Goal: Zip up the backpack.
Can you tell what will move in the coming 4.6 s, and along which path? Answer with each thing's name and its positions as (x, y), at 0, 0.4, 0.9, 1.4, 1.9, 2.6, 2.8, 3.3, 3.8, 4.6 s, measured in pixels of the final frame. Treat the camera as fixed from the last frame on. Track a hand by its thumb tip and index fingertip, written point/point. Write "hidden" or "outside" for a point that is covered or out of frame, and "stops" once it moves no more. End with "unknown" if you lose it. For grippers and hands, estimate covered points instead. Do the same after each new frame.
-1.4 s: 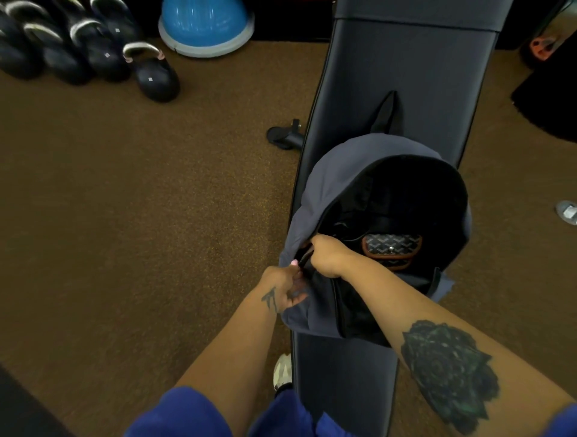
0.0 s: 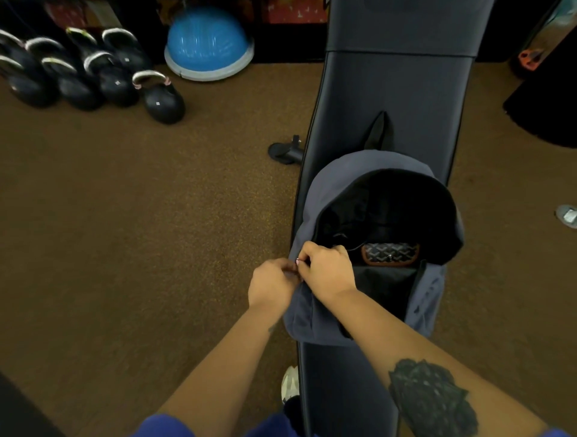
gray-blue JanSport backpack: (371, 248) (374, 247) (373, 249) (373, 249) (370, 252) (373, 253) (373, 254) (374, 252) (383, 254) (387, 252)
left hand: (296, 272)/(299, 268) (291, 265)/(292, 265) (301, 265)/(298, 268) (301, 265)/(296, 267) (299, 267)/(293, 265) (317, 226)/(311, 227) (315, 224)/(307, 227) (312, 220)/(303, 222) (372, 183)/(371, 175) (366, 176)/(359, 176)
right hand: (299, 256)/(301, 257) (299, 255)/(301, 257) (307, 246)/(310, 249) (307, 249)/(307, 254) (330, 222)/(332, 230) (326, 207)/(329, 212) (340, 195)/(345, 200) (385, 178)/(392, 186) (385, 170)/(391, 175) (431, 177)/(434, 181)

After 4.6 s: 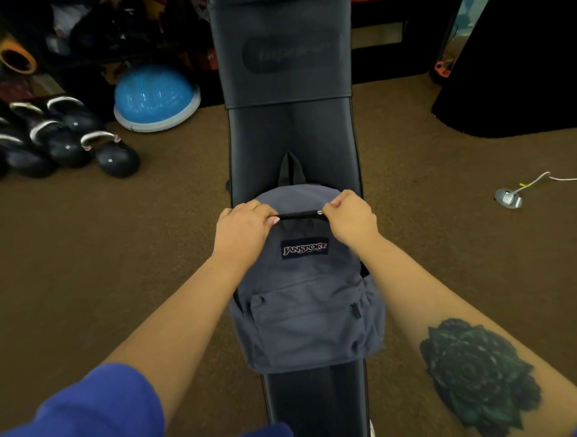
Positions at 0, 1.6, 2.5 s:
left hand: (274, 213)/(271, 212) (326, 202)/(323, 202) (328, 207)/(324, 201)
right hand: (328, 204)/(332, 207) (381, 246)/(379, 255) (376, 263)/(379, 271)

